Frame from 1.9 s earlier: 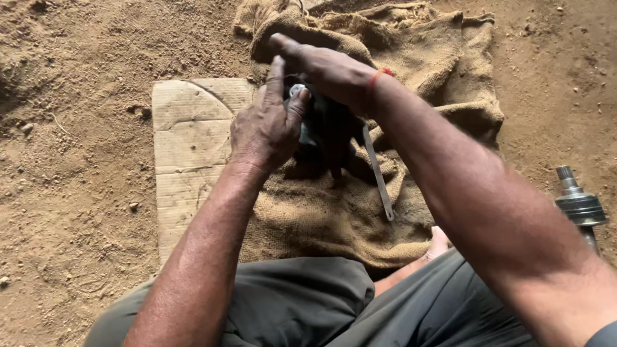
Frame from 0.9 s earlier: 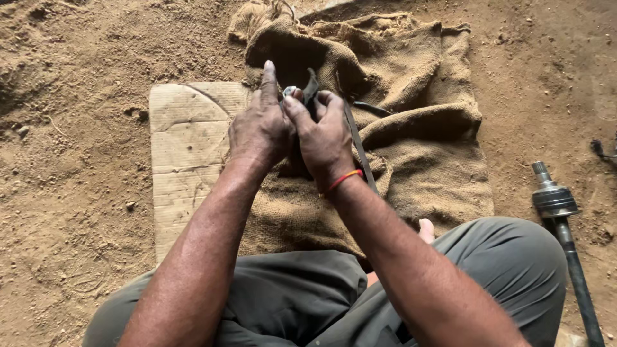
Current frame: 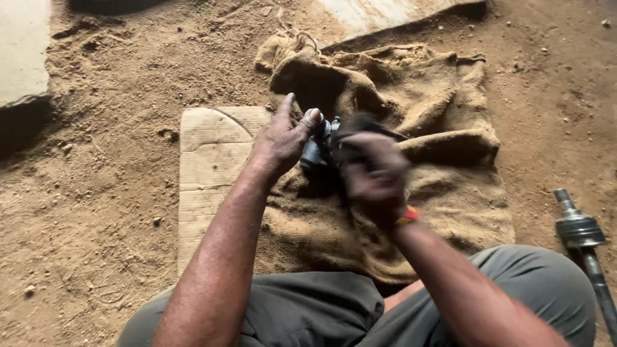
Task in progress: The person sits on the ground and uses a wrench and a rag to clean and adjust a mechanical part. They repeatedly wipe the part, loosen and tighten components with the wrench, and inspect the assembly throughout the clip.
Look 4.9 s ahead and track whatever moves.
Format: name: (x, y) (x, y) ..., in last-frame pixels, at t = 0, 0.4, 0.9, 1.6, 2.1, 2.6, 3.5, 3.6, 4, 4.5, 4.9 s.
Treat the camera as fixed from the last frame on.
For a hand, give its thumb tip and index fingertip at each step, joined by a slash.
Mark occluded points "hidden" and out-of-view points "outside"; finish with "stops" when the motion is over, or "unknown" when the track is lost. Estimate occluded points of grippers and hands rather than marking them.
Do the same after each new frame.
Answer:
black rag: (355, 140) (330, 148) (331, 150) (330, 162) (336, 154) (333, 175) (342, 151) (344, 147) (365, 172) (339, 164) (332, 127)
left hand: (317, 112)/(287, 94) (317, 114)/(297, 93) (323, 120)/(316, 107) (319, 121)/(312, 112) (316, 121)/(309, 114) (318, 119)/(308, 111) (332, 131)/(323, 119) (330, 132)/(323, 119) (315, 123)/(308, 120) (304, 121)/(303, 122) (314, 118)/(309, 117)
right hand: (347, 153)/(345, 139) (322, 187)/(308, 162) (326, 179)/(315, 158) (340, 164)/(340, 146) (339, 128)/(333, 119) (329, 191)/(331, 199) (329, 151)/(340, 144) (331, 150)/(343, 143) (363, 151)/(368, 143) (323, 185)/(331, 152) (347, 153)/(339, 129)

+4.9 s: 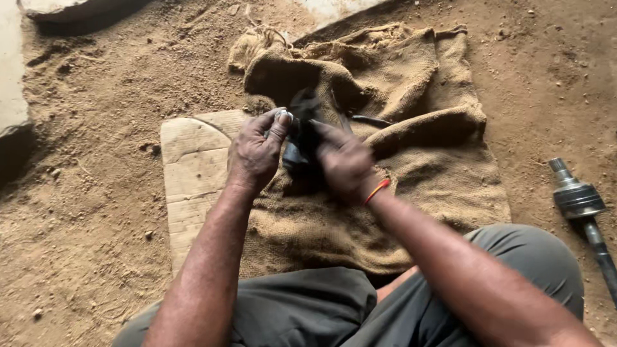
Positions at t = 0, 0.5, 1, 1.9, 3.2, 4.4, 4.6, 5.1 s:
dark metal mechanical assembly: (298, 149) (296, 147) (282, 146) (279, 141) (275, 138) (280, 138) (278, 141) (276, 146)
black rag: (308, 123) (328, 153) (343, 119) (307, 125) (311, 130) (314, 128) (308, 123) (305, 129)
left hand: (286, 118)/(283, 116) (269, 121)/(270, 119) (237, 121)/(239, 135) (273, 133)/(236, 129) (263, 130)/(210, 123) (270, 131)/(217, 126) (269, 133)/(223, 127) (266, 138)/(230, 135)
right hand: (327, 148)/(316, 125) (338, 161)/(335, 151) (371, 107)/(363, 103) (295, 163)/(319, 135) (278, 190)/(308, 146) (278, 187)/(306, 136) (283, 166)/(305, 122) (315, 157)/(307, 132)

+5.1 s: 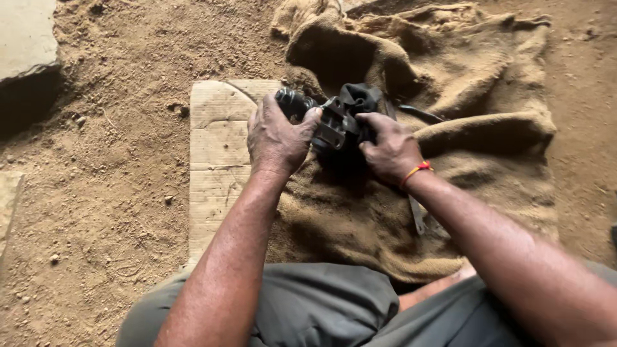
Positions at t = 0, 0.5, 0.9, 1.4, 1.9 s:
dark metal mechanical assembly: (326, 125) (330, 134) (316, 127) (314, 130) (322, 130)
black rag: (359, 111) (383, 110) (343, 121) (344, 128) (347, 146)
left hand: (318, 115)/(279, 106) (317, 120)/(264, 106) (311, 118)/(276, 113) (309, 112)/(268, 108) (312, 111)/(264, 105)
right hand: (365, 143)/(360, 114) (398, 96)/(393, 92) (333, 151)/(341, 102) (360, 146)/(341, 129) (353, 167)/(346, 152)

